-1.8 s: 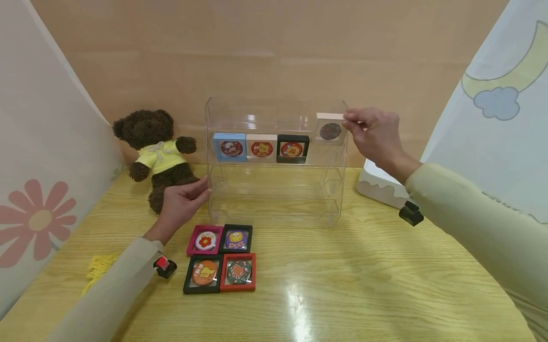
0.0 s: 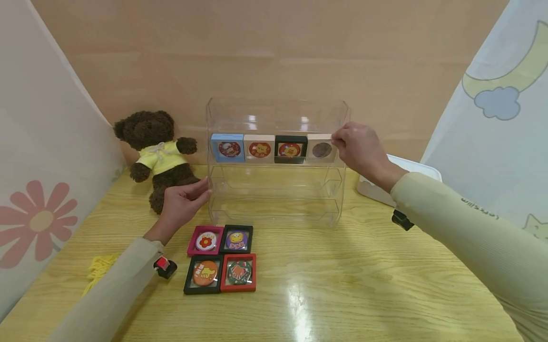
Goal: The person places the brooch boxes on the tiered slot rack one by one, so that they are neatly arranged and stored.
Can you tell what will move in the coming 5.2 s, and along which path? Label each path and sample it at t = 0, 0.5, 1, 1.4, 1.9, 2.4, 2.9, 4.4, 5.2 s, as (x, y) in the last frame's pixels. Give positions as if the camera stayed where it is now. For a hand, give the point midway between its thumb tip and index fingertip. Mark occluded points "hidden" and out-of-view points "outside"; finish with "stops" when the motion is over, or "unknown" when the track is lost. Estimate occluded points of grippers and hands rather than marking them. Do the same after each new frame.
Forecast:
red box with green brooch: (239, 273) (239, 273) (239, 273) (239, 273) (239, 273) (239, 273) (239, 271) (250, 278) (275, 262)
right hand: (340, 139) (341, 141) (339, 138) (301, 172) (263, 243) (256, 264) (252, 268) (262, 280) (284, 255)

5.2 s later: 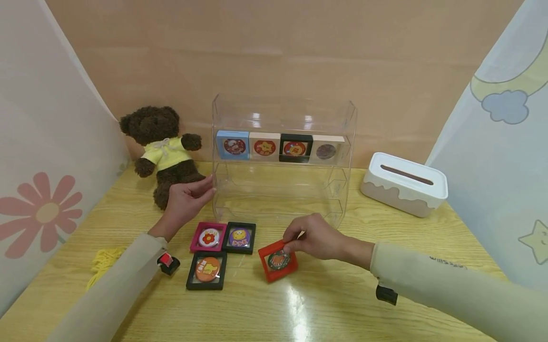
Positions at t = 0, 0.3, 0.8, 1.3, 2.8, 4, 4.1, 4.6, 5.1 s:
red box with green brooch: (278, 260) (285, 246) (286, 222) (279, 200) (247, 169) (234, 177) stops
right hand: (287, 253) (294, 238) (298, 213) (294, 193) (263, 166) (246, 171) (246, 172) (246, 172) (253, 197)

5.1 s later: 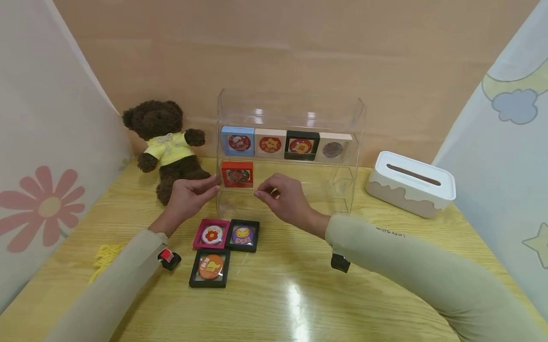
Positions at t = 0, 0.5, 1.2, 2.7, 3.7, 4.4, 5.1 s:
black box with purple brooch: (243, 235) (243, 235) (243, 235) (246, 237) (248, 237) (254, 227) (266, 211)
right hand: (258, 195) (261, 226) (256, 236) (256, 239) (261, 233) (269, 223) (282, 208)

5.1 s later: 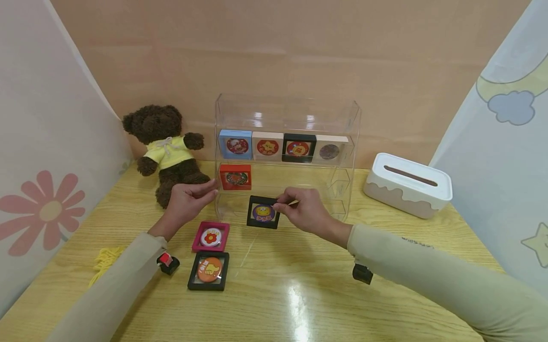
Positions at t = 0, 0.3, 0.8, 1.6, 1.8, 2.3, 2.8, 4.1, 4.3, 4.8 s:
black box with purple brooch: (264, 213) (266, 203) (269, 186) (271, 172) (271, 171) (268, 172) (267, 176) stops
right hand: (279, 209) (282, 199) (286, 181) (287, 167) (287, 166) (283, 168) (282, 171) (281, 172) (284, 170) (275, 186)

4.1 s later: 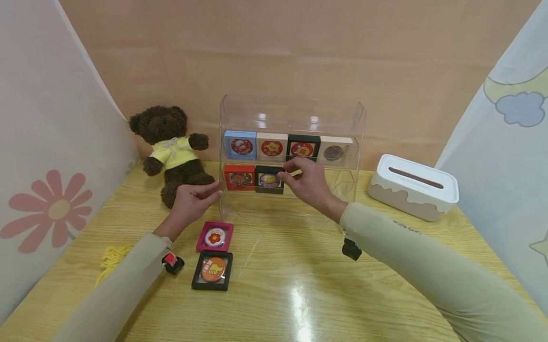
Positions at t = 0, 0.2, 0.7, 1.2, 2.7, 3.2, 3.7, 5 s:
black box with orange brooch: (212, 270) (212, 270) (212, 270) (212, 270) (212, 270) (220, 274) (232, 257) (299, 198)
right hand: (284, 173) (288, 171) (279, 187) (253, 235) (223, 272) (233, 275) (250, 251) (318, 192)

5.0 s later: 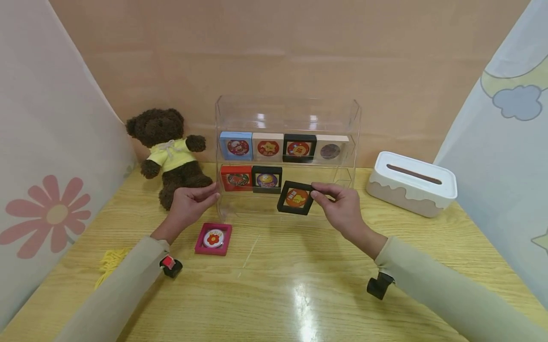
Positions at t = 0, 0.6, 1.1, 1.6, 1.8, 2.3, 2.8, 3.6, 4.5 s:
black box with orange brooch: (296, 198) (303, 186) (304, 178) (301, 174) (301, 175) (297, 180) stops
right hand: (315, 191) (323, 177) (324, 169) (320, 166) (318, 168) (314, 172) (313, 174) (298, 182) (232, 244)

